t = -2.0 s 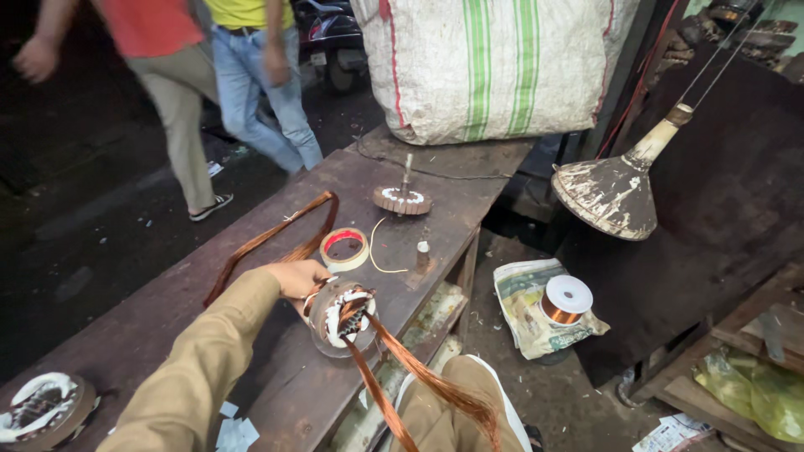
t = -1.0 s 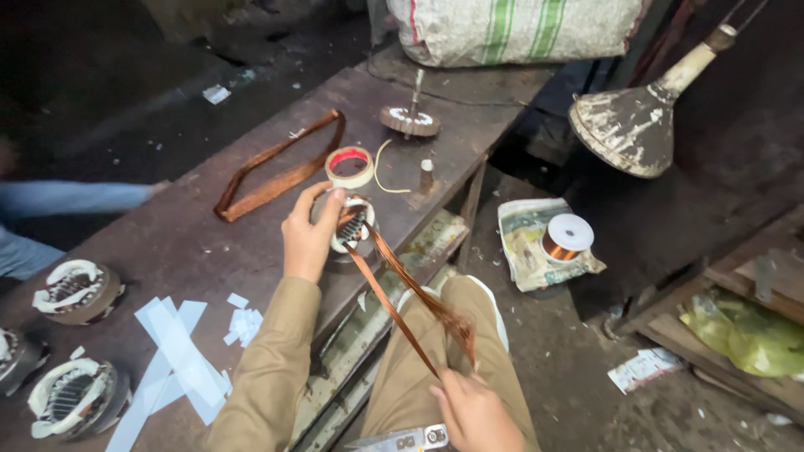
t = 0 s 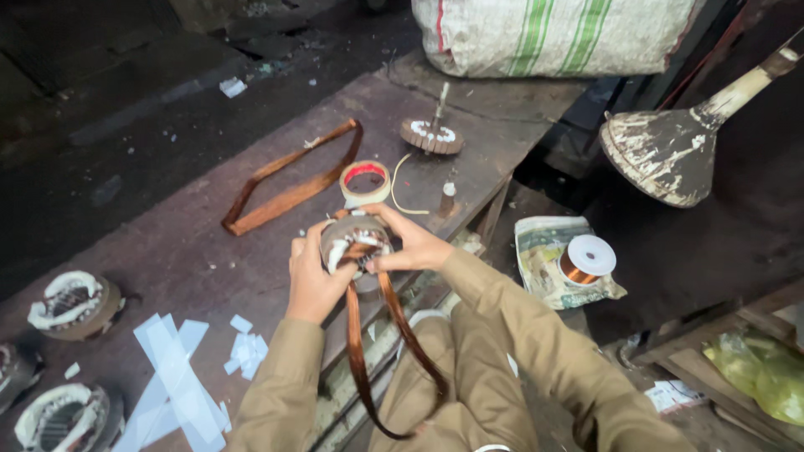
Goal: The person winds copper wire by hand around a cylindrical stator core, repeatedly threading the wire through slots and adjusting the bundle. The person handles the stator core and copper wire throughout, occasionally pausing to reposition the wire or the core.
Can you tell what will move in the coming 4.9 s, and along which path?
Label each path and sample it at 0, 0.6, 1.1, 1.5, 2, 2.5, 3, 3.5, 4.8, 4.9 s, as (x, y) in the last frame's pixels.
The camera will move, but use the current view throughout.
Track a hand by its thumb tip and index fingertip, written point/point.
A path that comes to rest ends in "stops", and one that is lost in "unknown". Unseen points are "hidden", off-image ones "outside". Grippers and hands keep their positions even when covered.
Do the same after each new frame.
copper wire coil: (389, 336) (384, 333) (384, 331) (380, 330) (379, 332) (383, 328) (379, 320) (368, 321) (375, 282) (374, 278)
left hand: (352, 264)/(333, 224) (360, 265)/(338, 221) (362, 265)/(343, 220) (362, 265)/(343, 219) (356, 265)/(336, 222) (365, 263)/(346, 219) (361, 266)/(345, 228) (353, 267)/(334, 234) (326, 253)/(334, 237) (327, 252)/(334, 236)
right hand: (367, 269)/(351, 206) (373, 276)/(352, 219) (372, 270)/(351, 213) (370, 269)/(351, 213) (367, 266)/(359, 214) (374, 266)/(364, 211) (372, 269)/(363, 215) (361, 269)/(355, 211) (341, 289)/(341, 272) (345, 290)/(345, 273)

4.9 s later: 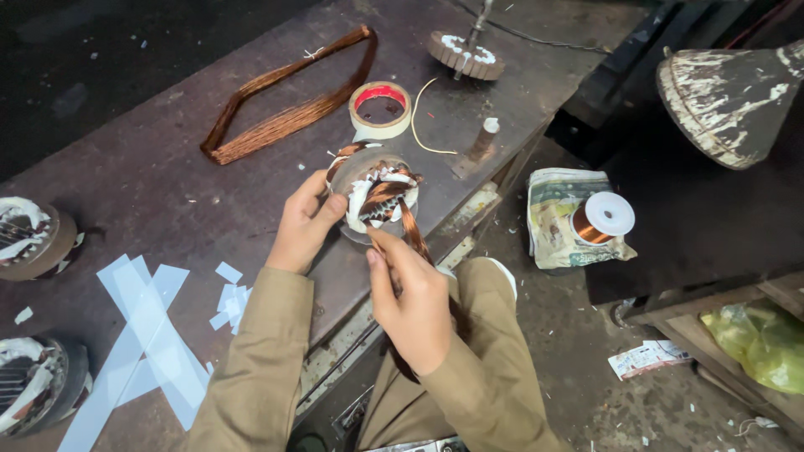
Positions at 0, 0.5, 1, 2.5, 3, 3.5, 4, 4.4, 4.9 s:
copper wire coil: (413, 239) (380, 278) (376, 267) (384, 347) (385, 348) (392, 320) (430, 376) (430, 352) (428, 355)
left hand: (344, 197)/(352, 176) (343, 194)/(347, 171) (342, 197)/(343, 174) (299, 247)/(247, 208) (378, 384)/(404, 364) (389, 419)/(413, 395) (445, 451)/(449, 426) (445, 438)/(451, 366) (414, 327)/(411, 267)
right hand: (373, 252)/(373, 230) (366, 240)/(371, 229) (368, 250)/(371, 255) (403, 385)/(406, 371) (417, 397)/(427, 386) outside/(437, 436) (412, 347)/(377, 335) (419, 278)/(411, 249) (426, 239)/(412, 237)

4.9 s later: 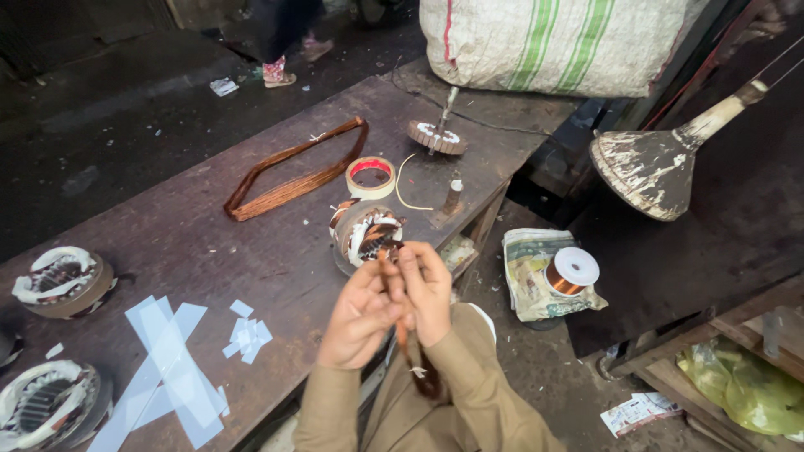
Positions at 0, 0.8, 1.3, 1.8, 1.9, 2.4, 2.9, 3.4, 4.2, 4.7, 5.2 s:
copper wire coil: (410, 336) (414, 315) (394, 329) (386, 315) (384, 311) (391, 301) (394, 295) (383, 285) (396, 305) (432, 269) (428, 275)
left hand: (398, 310)/(395, 269) (411, 288)/(408, 277) (331, 222)/(331, 220) (374, 230)/(388, 219) (374, 232)/(386, 221) (365, 212)/(367, 197) (361, 211)/(359, 199) (358, 200)/(353, 195) (364, 220)/(364, 207) (358, 224)/(362, 215) (356, 215)/(357, 208)
right hand: (406, 254)/(396, 254) (413, 249)/(405, 264) (395, 243)/(395, 261) (395, 237)/(395, 230) (395, 237)/(395, 230) (391, 242)/(393, 238) (395, 236)/(402, 239) (388, 229)/(395, 226) (398, 241)/(398, 233) (398, 245)/(398, 238) (398, 239)/(395, 231)

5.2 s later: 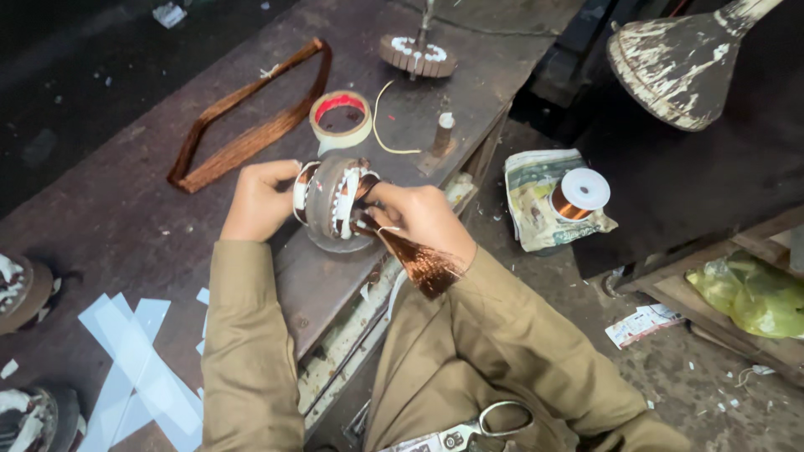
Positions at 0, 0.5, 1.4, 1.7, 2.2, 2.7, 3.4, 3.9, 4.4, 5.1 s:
copper wire coil: (415, 257) (403, 266) (396, 245) (394, 234) (399, 236) (408, 229) (404, 236) (407, 230) (408, 230) (413, 227)
left hand: (316, 183)/(316, 174) (319, 182)/(322, 172) (330, 179)/(330, 172) (325, 172)/(326, 159) (322, 172)/(324, 157) (325, 177)/(327, 159) (332, 174)/(333, 158) (332, 173)/(334, 157) (332, 181)/(335, 165) (335, 172)/(335, 158)
right hand: (370, 214)/(366, 204) (362, 225)/(358, 202) (381, 182)/(382, 171) (383, 171)/(383, 165) (385, 176)/(383, 167) (392, 175)/(389, 162) (389, 173)/(389, 165) (402, 180)/(397, 160) (399, 179)/(393, 163) (399, 171)/(394, 159)

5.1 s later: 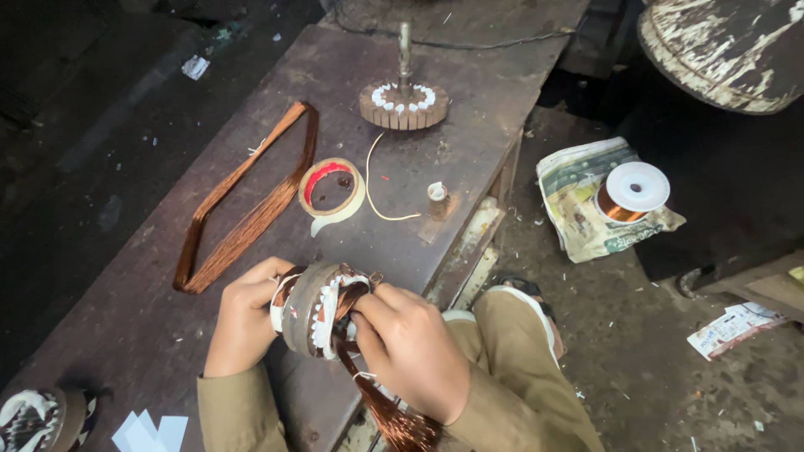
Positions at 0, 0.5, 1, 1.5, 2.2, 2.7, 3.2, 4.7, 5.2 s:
cylindrical stator core: (320, 309) (321, 311) (323, 308) (322, 307) (318, 305) (323, 305) (321, 305) (289, 339) (298, 335)
copper wire coil: (381, 402) (377, 412) (379, 401) (377, 393) (387, 375) (369, 382) (372, 387) (385, 381) (391, 391)
left hand: (306, 300)/(303, 284) (303, 307)/(302, 287) (306, 308)/(303, 285) (312, 305)/(309, 284) (310, 302)/(304, 285) (319, 293)/(315, 284) (318, 290)/(309, 284) (265, 328)/(249, 324) (276, 325)/(261, 322)
right hand: (360, 321)/(352, 309) (353, 333)/(352, 320) (368, 318)/(360, 310) (366, 319)/(354, 300) (354, 308)/(351, 299) (360, 310)/(360, 300) (353, 302)/(365, 306) (322, 347)/(336, 347) (323, 352)/(338, 352)

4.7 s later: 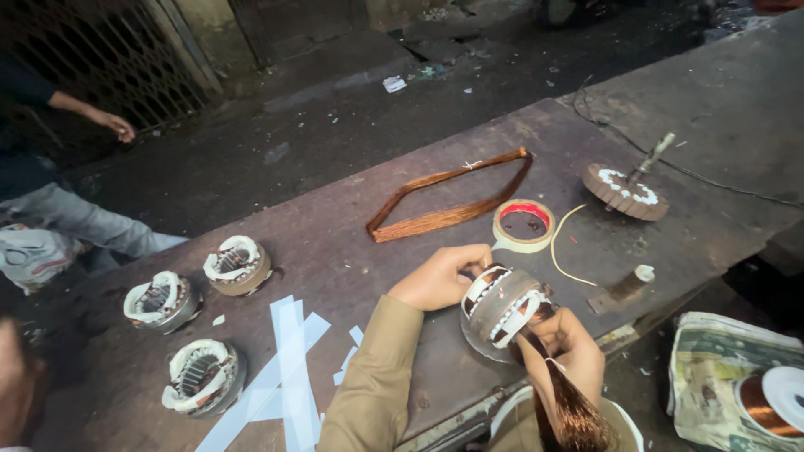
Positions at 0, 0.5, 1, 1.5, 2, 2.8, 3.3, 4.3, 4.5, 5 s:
cylindrical stator core: (505, 309) (503, 311) (505, 315) (502, 326) (505, 322) stops
copper wire coil: (563, 389) (565, 400) (546, 399) (490, 428) (499, 423) (497, 408) (484, 408) (473, 408) (473, 413) (478, 416)
left hand: (489, 290)/(482, 281) (489, 294)/(481, 285) (492, 291)/(483, 284) (502, 296)/(505, 279) (505, 292)/(508, 276) (504, 292)/(509, 273) (509, 299)/(522, 284) (515, 312)/(532, 293) (516, 305)/(528, 287) (509, 303)/(529, 285)
right hand: (516, 332)/(531, 338) (514, 335)/(530, 343) (513, 338)/(536, 347) (527, 356)/(533, 288) (533, 351)/(532, 284) (532, 339)/(535, 282) (528, 341)/(576, 300) (516, 360)/(526, 348) (513, 369)/(524, 356) (514, 378)/(521, 356)

